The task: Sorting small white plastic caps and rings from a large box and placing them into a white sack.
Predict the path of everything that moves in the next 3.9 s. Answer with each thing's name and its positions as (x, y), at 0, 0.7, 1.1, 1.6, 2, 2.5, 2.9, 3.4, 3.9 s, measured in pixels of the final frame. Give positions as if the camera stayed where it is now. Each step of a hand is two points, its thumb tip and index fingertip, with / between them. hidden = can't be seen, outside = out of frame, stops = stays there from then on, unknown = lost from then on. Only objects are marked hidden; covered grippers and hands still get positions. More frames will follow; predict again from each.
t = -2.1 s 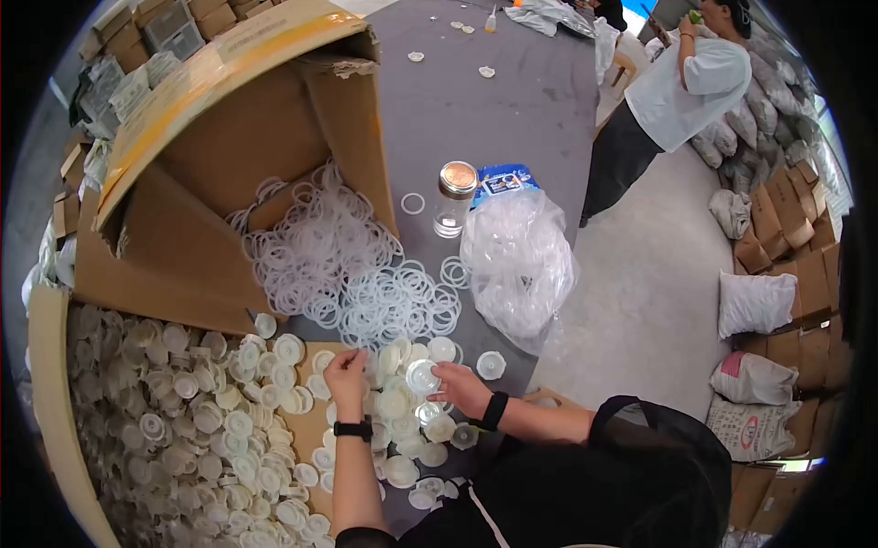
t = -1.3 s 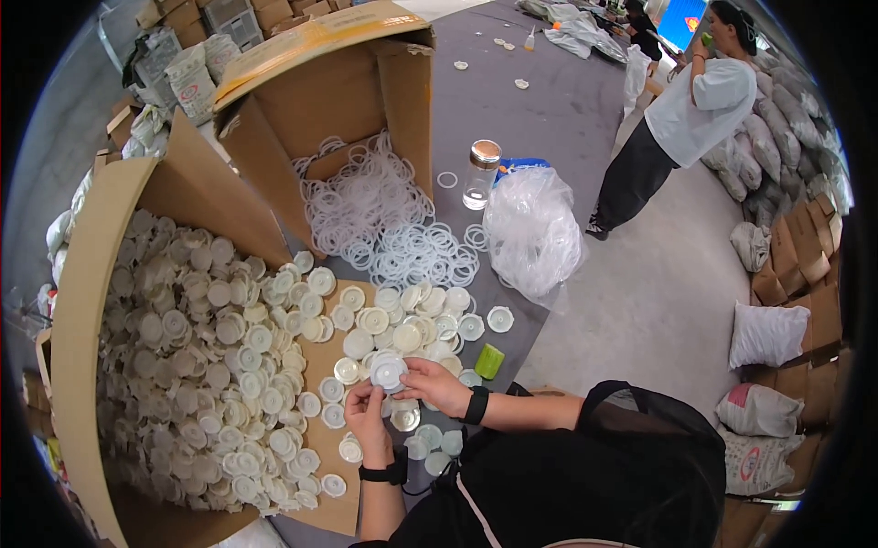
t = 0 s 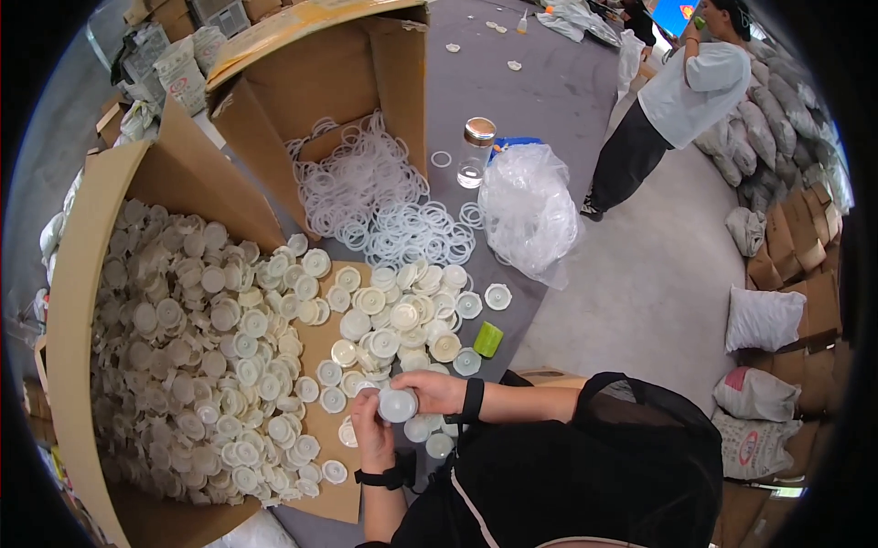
white plastic cap: (338, 297) (338, 297) (335, 296) (410, 304) (416, 302) (408, 316) (386, 350) (363, 395) (361, 414)
translucent plastic ring: hidden hidden hidden hidden (388, 269) (404, 319) (383, 353) (361, 395) (360, 413)
left hand: (369, 394)/(376, 395) (356, 303)/(355, 304) (343, 297)/(335, 289) (404, 262)/(402, 257) (383, 275)/(380, 273) (385, 327)/(383, 324) (369, 368)/(365, 366) (350, 412)/(347, 405) (343, 418)/(341, 407)
right hand: (394, 381)/(384, 390) (409, 328)/(393, 330) (408, 316)/(396, 318) (417, 295)/(410, 300) (428, 293)/(420, 297) (425, 310)/(413, 311) (402, 353)/(389, 348) (379, 403)/(364, 386) (376, 393)/(365, 403)

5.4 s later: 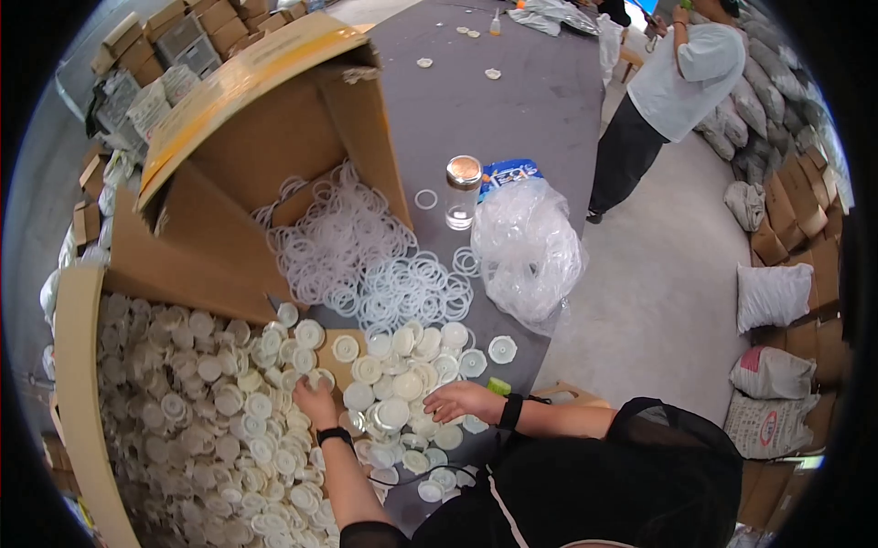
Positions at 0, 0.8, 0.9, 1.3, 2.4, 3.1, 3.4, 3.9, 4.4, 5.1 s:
white plastic cap: (321, 379) (330, 352) (332, 352) (414, 362) (391, 428) (373, 504) (381, 516) (416, 519) (435, 436) hidden
translucent plastic ring: hidden hidden hidden (381, 338) (386, 441) (372, 509) (380, 519) (416, 520) hidden hidden
left hand: (321, 384)/(305, 378) (343, 359)/(333, 357) (343, 359)/(334, 358) (385, 342)/(381, 341) (383, 453)/(380, 449) (363, 519)/(360, 516) (365, 526)/(362, 522) (388, 515)/(390, 507) (373, 471)/(369, 458) (359, 460)/(359, 448)
right hand: (437, 392)/(427, 404) (418, 372)/(407, 379) (418, 371)/(407, 377) (424, 354)/(415, 357) (411, 419)/(398, 417) (392, 508)/(381, 504) (392, 508)/(381, 509) (399, 499)/(397, 511) (448, 438)/(440, 431) (540, 289)/(549, 290)

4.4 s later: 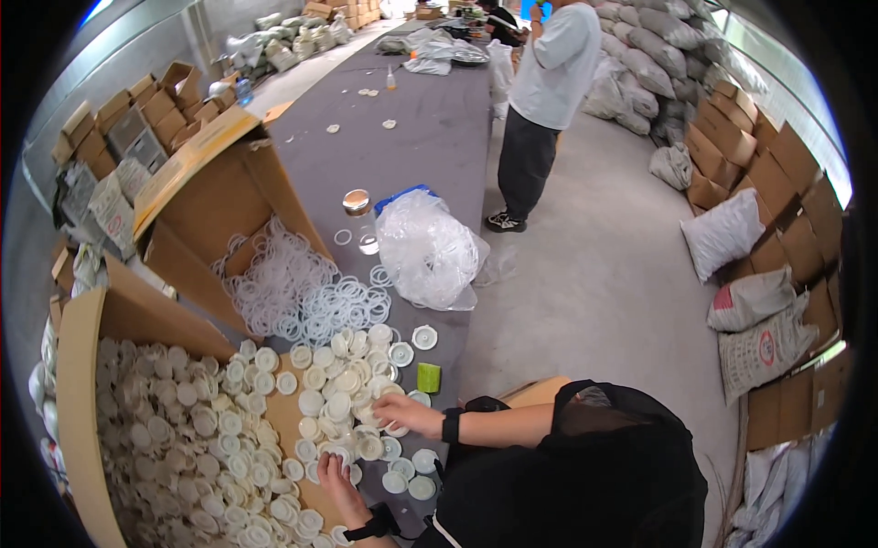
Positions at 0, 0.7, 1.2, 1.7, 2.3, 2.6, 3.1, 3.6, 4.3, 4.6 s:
clear plastic bag of white parts: (428, 249) (432, 249) (422, 196) (445, 207) (378, 229) (383, 250) (389, 271) (382, 277) (385, 275) (389, 274)
left hand: (330, 461)/(327, 454) (318, 455)/(319, 449) (304, 442)/(309, 436) (315, 433)/(317, 431) (386, 369)/(391, 358) (409, 359)/(427, 345) (403, 374)/(422, 369) (399, 377)/(414, 366) (408, 379)/(416, 364) (410, 379)/(416, 363)
right hand: (380, 409)/(376, 410) (451, 285)/(460, 285) (460, 178)/(461, 193) (481, 136)/(475, 150) (472, 132)/(432, 144) (452, 143)/(431, 163) (415, 168)/(424, 191) (399, 178)/(408, 199) (412, 174)/(415, 197) (418, 175)/(421, 195)

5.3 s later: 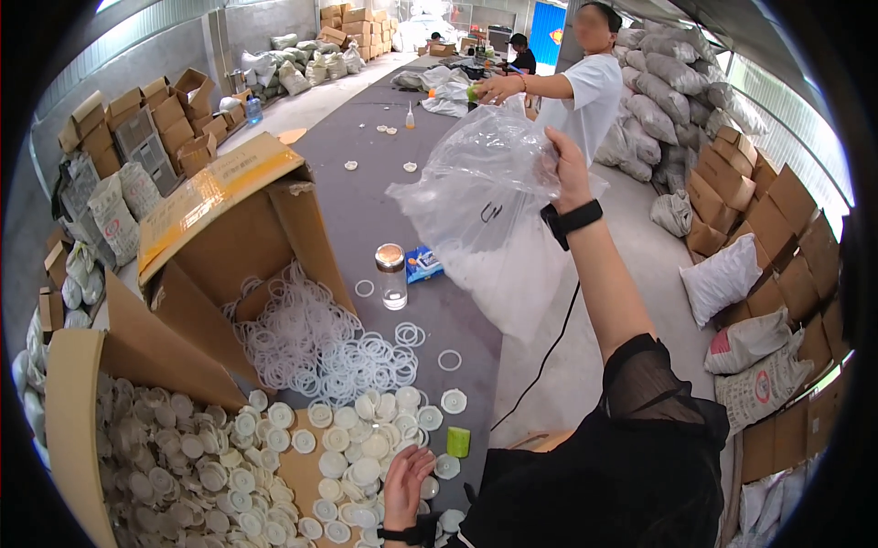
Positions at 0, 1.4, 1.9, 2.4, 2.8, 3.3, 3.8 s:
clear plastic bag of white parts: (491, 216) (407, 220) stops
white plastic cap: (320, 414) (320, 414) (316, 418) (348, 438) (366, 476) (327, 468) hidden
translucent plastic ring: hidden hidden hidden (346, 450) (352, 475) (345, 507) (321, 514)
left hand: (404, 461)/(415, 449) (323, 452)/(320, 448) (323, 434)/(320, 430) (339, 456)/(341, 448) (332, 478)/(337, 476) (349, 510)/(347, 507) (321, 519)/(320, 516)
right hand: (548, 131)/(543, 143) (490, 300)/(486, 300) (444, 396)/(437, 400) (353, 429)/(346, 430) (371, 464)/(360, 459) (338, 465)/(325, 453) (308, 460)/(305, 454)

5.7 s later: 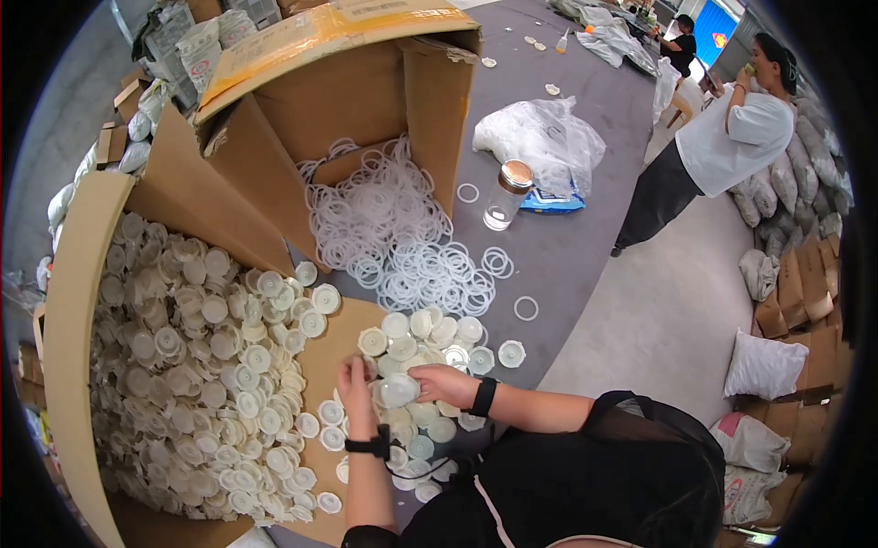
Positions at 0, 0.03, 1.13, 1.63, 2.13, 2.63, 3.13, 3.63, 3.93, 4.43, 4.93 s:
white plastic cap: (365, 367) (362, 367) (435, 313) (411, 345) (406, 395) (414, 413) hidden hidden hidden hidden hidden
translucent plastic ring: hidden hidden (388, 302) (408, 347) (406, 397) (414, 414) hidden hidden hidden hidden hidden
white plastic cap: hidden hidden (328, 330) (328, 330) (328, 330) (328, 330) (330, 333) (401, 323) (401, 312) hidden hidden
white plastic cap: (325, 297) (325, 297) (325, 297) (325, 297) (325, 297) (325, 297) (325, 297) (325, 297) (325, 297) (334, 313) (348, 334)
left hand: (366, 365)/(360, 361) (358, 356)/(352, 351) (385, 305)/(382, 304) (393, 353)/(392, 351) (381, 398)/(380, 397) (388, 394)/(388, 391) (329, 335)/(319, 330) (379, 316)/(373, 311) (400, 323)/(392, 302) (340, 321)/(329, 307) (350, 334)/(350, 334)
right hand: (411, 371)/(397, 380) (410, 370)/(399, 376) (443, 314)/(437, 312) (432, 337)/(419, 337) (418, 381)/(402, 383) (401, 389)/(394, 398) (414, 365)/(414, 372) (398, 340)/(396, 306) (415, 323)/(408, 312) (415, 325)/(409, 322) (398, 328)/(392, 318)

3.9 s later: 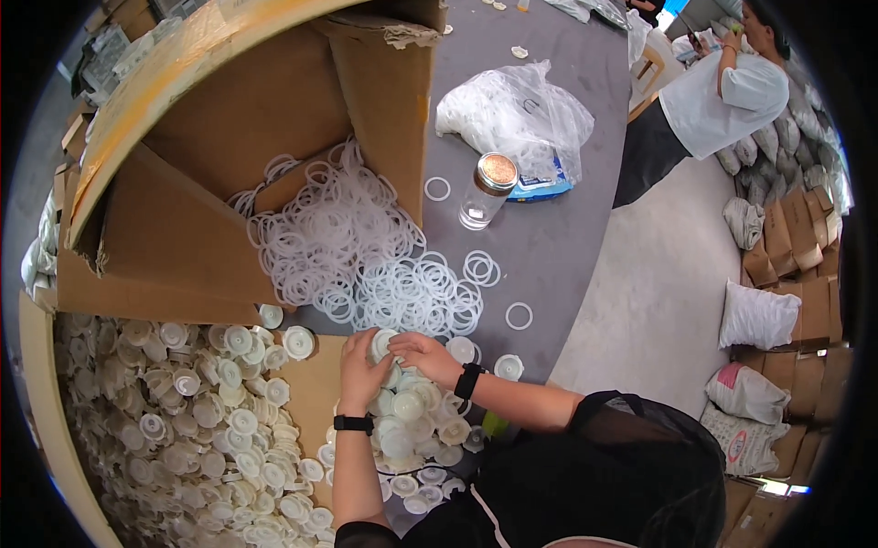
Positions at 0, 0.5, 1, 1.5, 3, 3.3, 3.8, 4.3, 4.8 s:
white plastic cap: (298, 342) (311, 354) (331, 382) (414, 347) (400, 394) (395, 419) (405, 447) hidden hidden
translucent plastic ring: hidden hidden hidden hidden (395, 396) (392, 418) (404, 445) hidden hidden
white plastic cap: hidden hidden hidden (327, 373) (327, 373) (327, 373) (327, 373) (327, 371) (399, 364)
left hand: (385, 356)/(372, 333) (320, 361)/(305, 347) (333, 381)/(332, 379) (375, 330)/(370, 323) (383, 404)/(381, 405) (371, 428)/(372, 429) (377, 436)/(376, 438) (334, 378)/(327, 365) (377, 341)/(379, 344)
right hand: (401, 355)/(391, 341) (402, 358)/(395, 352) (383, 369)/(375, 355) (421, 336)/(412, 337) (422, 385)/(404, 382) (412, 399)/(393, 401) (407, 424)/(394, 431) (402, 419)/(399, 426) (404, 357)/(397, 350)

